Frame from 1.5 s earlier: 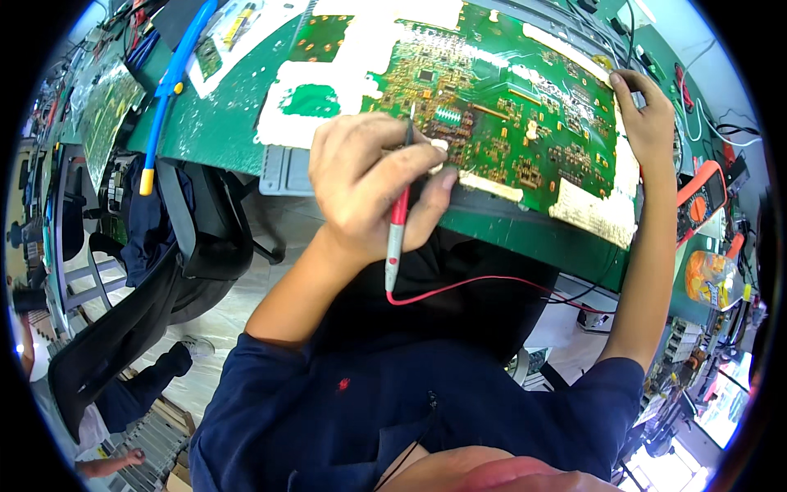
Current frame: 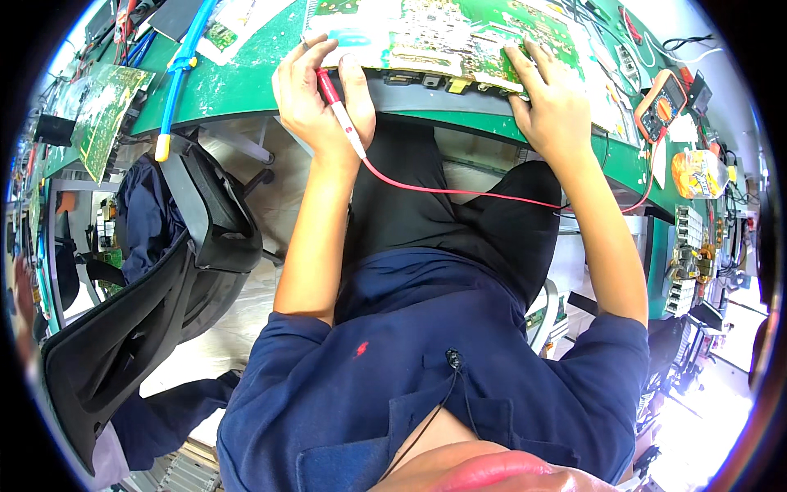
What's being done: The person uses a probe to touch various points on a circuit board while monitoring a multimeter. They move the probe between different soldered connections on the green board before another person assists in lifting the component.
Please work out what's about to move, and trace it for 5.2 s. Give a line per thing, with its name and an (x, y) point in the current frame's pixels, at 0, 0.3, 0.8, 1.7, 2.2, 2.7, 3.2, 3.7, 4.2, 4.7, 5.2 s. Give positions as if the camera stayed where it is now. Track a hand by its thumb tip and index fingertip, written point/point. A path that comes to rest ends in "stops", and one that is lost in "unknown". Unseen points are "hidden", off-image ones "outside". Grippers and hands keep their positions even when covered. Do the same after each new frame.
red multimeter probe: (330, 92) (335, 91) (327, 93) (330, 97) (333, 98) (343, 101) (354, 101) (357, 101) (362, 103) (372, 107) (366, 102)
large green circuit board: (457, 39) (458, 39) (458, 39) outside outside outside outside outside outside outside outside
left hand: (348, 57)/(333, 39) (355, 54)/(335, 38) (349, 55)/(323, 37) (356, 58)/(327, 43) (354, 61)/(331, 44) (357, 63)/(342, 50) (363, 63)/(357, 55) (371, 64)/(361, 56) (376, 70)/(366, 60) (379, 68)/(372, 60) (370, 66)/(369, 56)
right hand: (514, 88)/(507, 43) (519, 82)/(505, 42) (527, 81)/(496, 33) outside outside outside outside outside outside outside outside

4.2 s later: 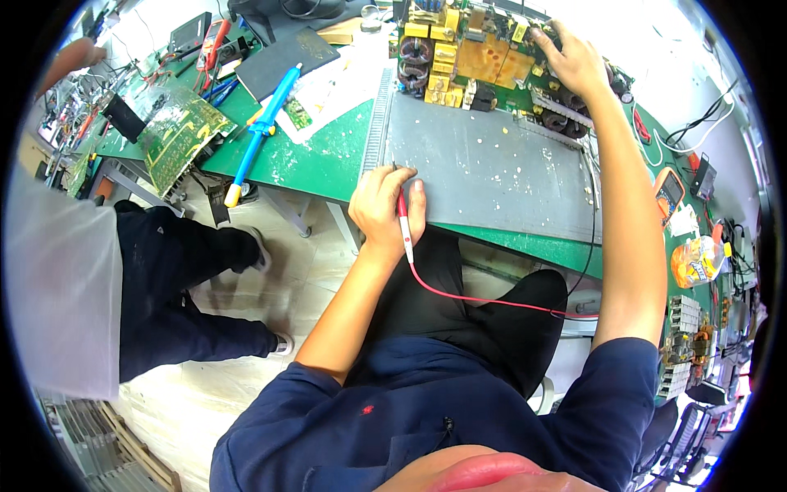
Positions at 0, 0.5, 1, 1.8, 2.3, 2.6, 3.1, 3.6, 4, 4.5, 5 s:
red multimeter probe: (402, 209) (410, 213) (406, 209) (396, 209) (396, 210) (397, 212) (398, 221) (412, 254) (455, 318) (448, 312) (430, 306)
large green circuit board: (504, 64) (492, 59) (493, 56) (494, 65) (496, 61) (496, 67) (510, 66) (522, 82) (501, 137) (487, 150) (496, 165)
left hand: (417, 183)/(411, 173) (419, 182)/(415, 174) (413, 179)/(413, 171) (411, 178)/(409, 173) (407, 178)/(410, 175) (410, 179)/(412, 176) (408, 185)/(411, 185) (427, 222)/(430, 214) (482, 301)/(482, 293) (470, 295)/(471, 289) (440, 291)/(445, 289)
right hand: (534, 33)/(549, 25) (538, 32)/(552, 24) (540, 36)/(552, 26) (528, 30)/(541, 21) (525, 23)/(543, 15) (525, 28)/(541, 10) (539, 43)/(544, 15) (550, 87)/(558, 58) (530, 188)/(537, 152) (523, 212)/(523, 173) (573, 215)/(594, 194)

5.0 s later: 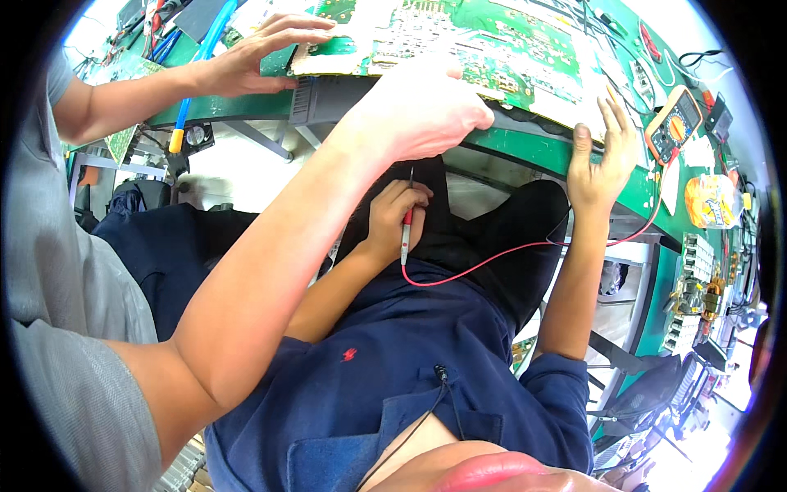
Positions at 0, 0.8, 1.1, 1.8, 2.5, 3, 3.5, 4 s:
red multimeter probe: (407, 221) (406, 207) (406, 200) (402, 217) hidden hidden (411, 200) (393, 177)
left hand: (419, 204)/(423, 202) (414, 199)/(421, 194) (412, 193)/(421, 183) (414, 187)/(417, 184) (564, 106)/(581, 88) (609, 112)/(608, 101) (519, 94)/(532, 77) (420, 174)/(414, 139)
right hand: (574, 119)/(600, 97) (628, 132)/(623, 114) (633, 137)/(655, 128) (636, 145)/(642, 132) (648, 151)/(638, 127) (622, 136)/(631, 123) (603, 137)/(615, 115) (568, 160)/(587, 147)

